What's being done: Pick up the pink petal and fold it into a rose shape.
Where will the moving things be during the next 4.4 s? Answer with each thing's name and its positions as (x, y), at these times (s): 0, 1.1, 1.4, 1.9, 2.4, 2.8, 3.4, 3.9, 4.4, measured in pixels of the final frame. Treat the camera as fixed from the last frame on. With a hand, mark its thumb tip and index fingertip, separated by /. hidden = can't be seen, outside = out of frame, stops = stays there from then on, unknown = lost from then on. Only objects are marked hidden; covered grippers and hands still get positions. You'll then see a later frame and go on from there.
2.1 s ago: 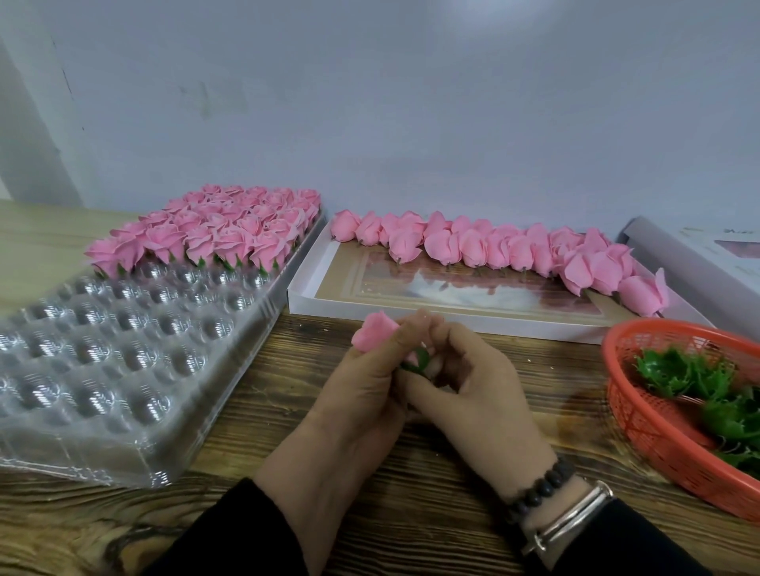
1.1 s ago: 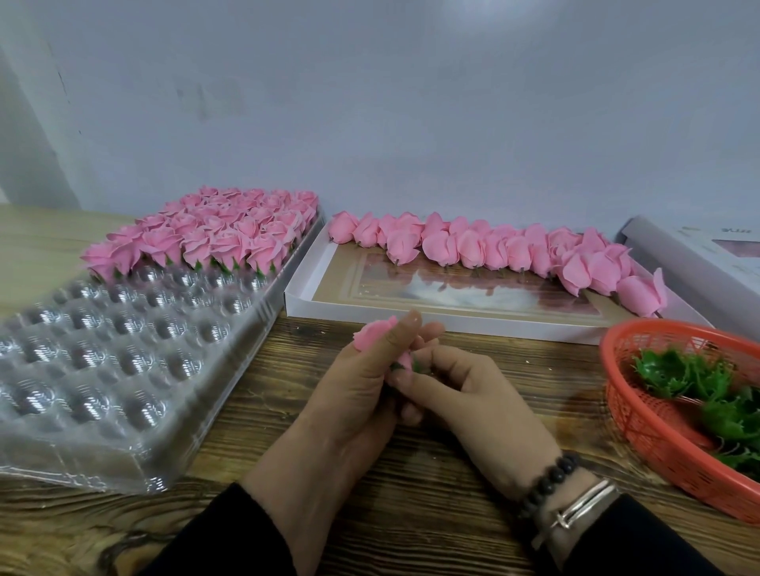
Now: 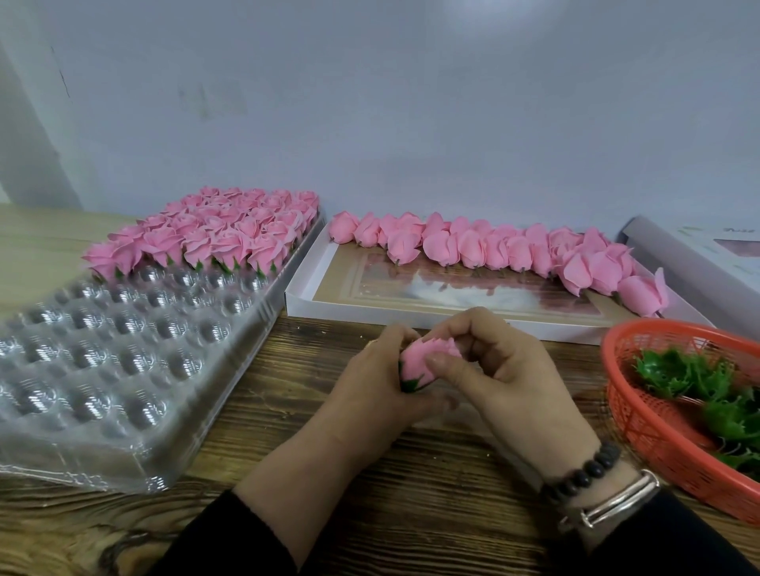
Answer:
pink rose with green base: (425, 361) (383, 338) (375, 332) (406, 351) (412, 364) (415, 370) (448, 374) (423, 356) (451, 375)
left hand: (455, 398)/(437, 347) (433, 327)/(454, 331) (434, 322)/(439, 341) (431, 368)/(435, 378) (438, 390)/(428, 356) (447, 392)/(458, 392) (466, 384)/(486, 375) (462, 373)/(455, 387) (462, 380)/(488, 381)
right hand: (418, 361)/(422, 350) (379, 380)/(388, 370) (384, 378)/(405, 349) (396, 375)/(395, 309) (391, 377)/(398, 365) (417, 341)/(391, 337) (399, 357)/(379, 352) (392, 398)/(392, 330) (400, 350)/(377, 353)

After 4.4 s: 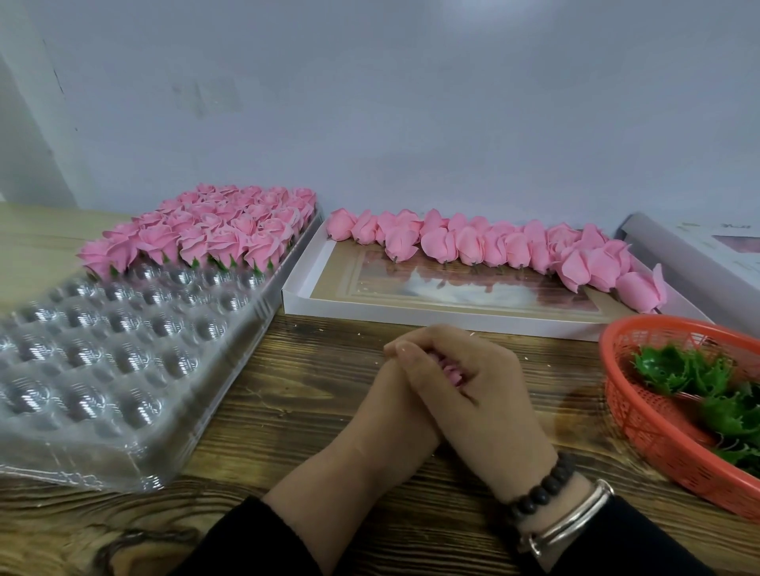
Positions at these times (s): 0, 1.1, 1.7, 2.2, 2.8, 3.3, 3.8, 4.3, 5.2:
pink rose with green base: (449, 372) (448, 376) (431, 365) (428, 366) (426, 368) (438, 372) (453, 367) (435, 363) (440, 374)
left hand: (460, 377)/(486, 378) (454, 397)/(465, 355) (478, 378)/(484, 376) (449, 392)/(449, 336) (459, 366)/(476, 380) (466, 401)/(474, 423) (459, 357)/(481, 361) (467, 387)/(478, 394) (471, 387)/(480, 392)
right hand: (397, 346)/(374, 350) (404, 349)/(370, 352) (390, 396)/(387, 319) (394, 343)/(363, 344) (426, 329)/(395, 311) (383, 376)/(366, 331) (400, 335)/(378, 331) (380, 388)/(393, 297) (390, 378)/(376, 320)

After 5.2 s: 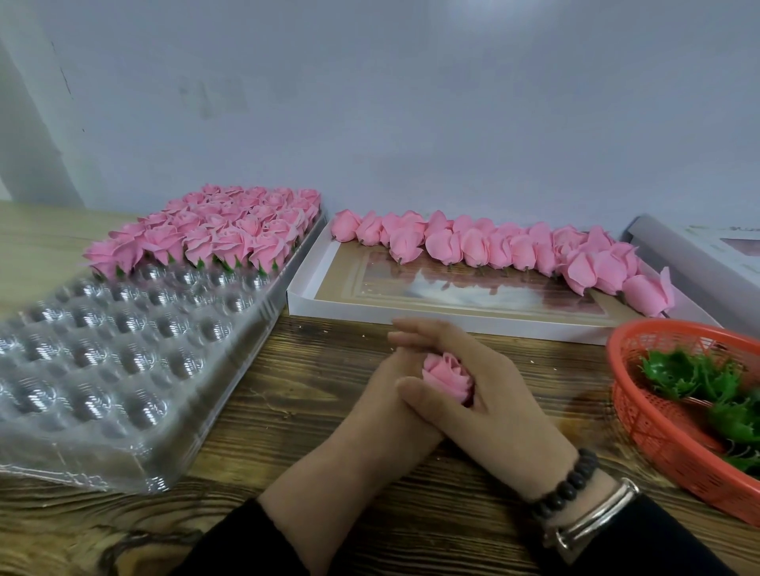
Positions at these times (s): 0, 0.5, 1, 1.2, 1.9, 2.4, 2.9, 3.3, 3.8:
pink rose with green base: (446, 378) (433, 374) (421, 371) (428, 381) (428, 384) (440, 371) (453, 364) (451, 358) (446, 350)
left hand: (477, 390)/(486, 396) (466, 395)/(483, 393) (446, 412)/(466, 405) (449, 398)/(455, 391) (436, 396)/(444, 398) (458, 411)/(447, 310) (458, 373)/(456, 342) (449, 369)/(455, 336) (448, 369)/(451, 341)
right hand: (396, 381)/(382, 322) (410, 352)/(374, 354) (441, 372)/(416, 324) (420, 395)/(390, 342) (408, 384)/(398, 376) (432, 374)/(427, 359) (433, 363)/(438, 353) (427, 362)/(443, 347) (425, 347)/(437, 324)

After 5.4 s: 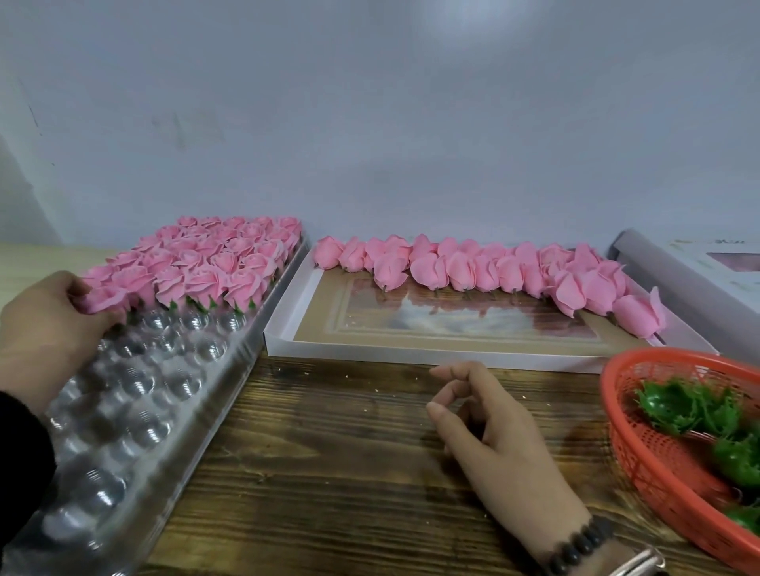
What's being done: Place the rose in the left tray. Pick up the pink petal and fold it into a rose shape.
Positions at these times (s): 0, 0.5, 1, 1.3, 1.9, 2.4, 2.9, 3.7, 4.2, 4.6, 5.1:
pink rosebud with loose petals: (639, 314) (639, 314) (639, 314) (639, 314) (637, 314) (636, 315) (627, 307) (432, 348) (414, 382) (394, 394) (386, 409)
right hand: (424, 410)/(422, 382) (423, 411)/(421, 380) (421, 407)/(421, 382) (423, 408)/(422, 392) (558, 276)/(550, 274) (638, 320)/(619, 317) (624, 308)/(621, 308) (444, 360)/(421, 345) (434, 398)/(412, 392) (410, 406)/(390, 400) (375, 431)/(411, 390)

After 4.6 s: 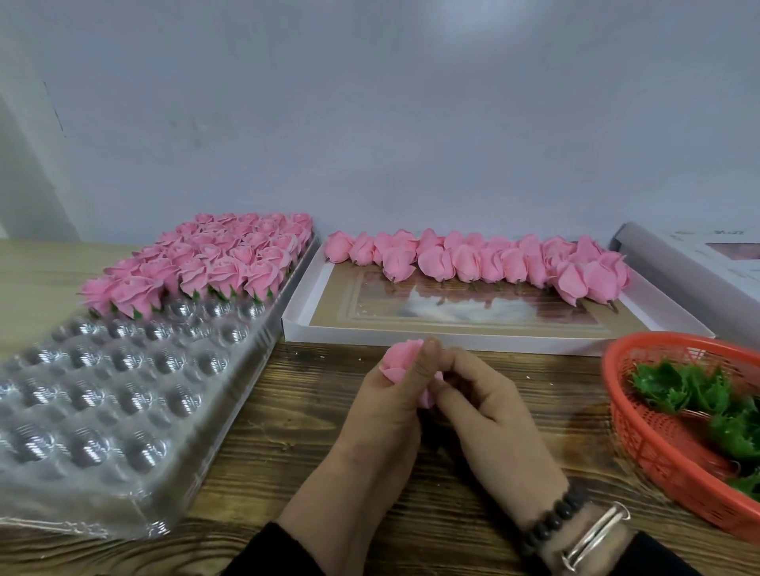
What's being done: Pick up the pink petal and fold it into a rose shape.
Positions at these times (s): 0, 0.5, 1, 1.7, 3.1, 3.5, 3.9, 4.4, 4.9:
pink rosebud with loose petals: (407, 366) (400, 379) (409, 381) (423, 372) (404, 363) (399, 364) (410, 366) (432, 381) (417, 375)
left hand: (448, 345)/(450, 378) (412, 330)/(413, 351) (388, 321)/(413, 311) (387, 309)/(421, 315) (429, 334)/(457, 346) (435, 338)/(456, 348) (452, 380)/(430, 334) (453, 403)/(425, 304) (453, 382)/(459, 390)
right hand: (421, 381)/(403, 374) (390, 399)/(422, 364) (391, 400)/(400, 351) (430, 365)/(440, 365) (393, 396)/(405, 384) (397, 390)/(391, 401) (406, 392)/(410, 341) (425, 385)/(420, 375) (427, 384)/(413, 354)

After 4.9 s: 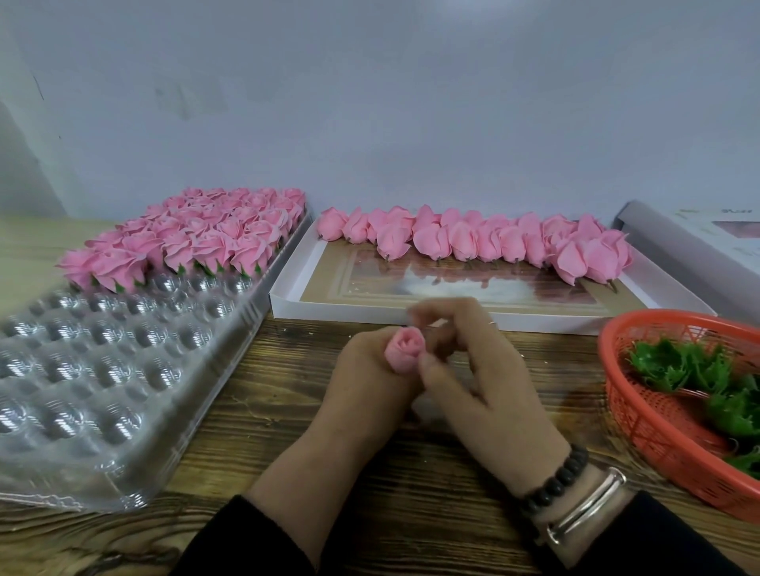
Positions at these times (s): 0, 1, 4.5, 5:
pink rosebud with loose petals: (405, 349) (379, 337) (408, 367) (409, 368)
left hand: (444, 358)/(449, 365) (434, 318)/(432, 333) unknown
right hand: (415, 358)/(400, 325) (388, 362)/(380, 378) (405, 364)/(412, 353) (409, 364)/(416, 354)

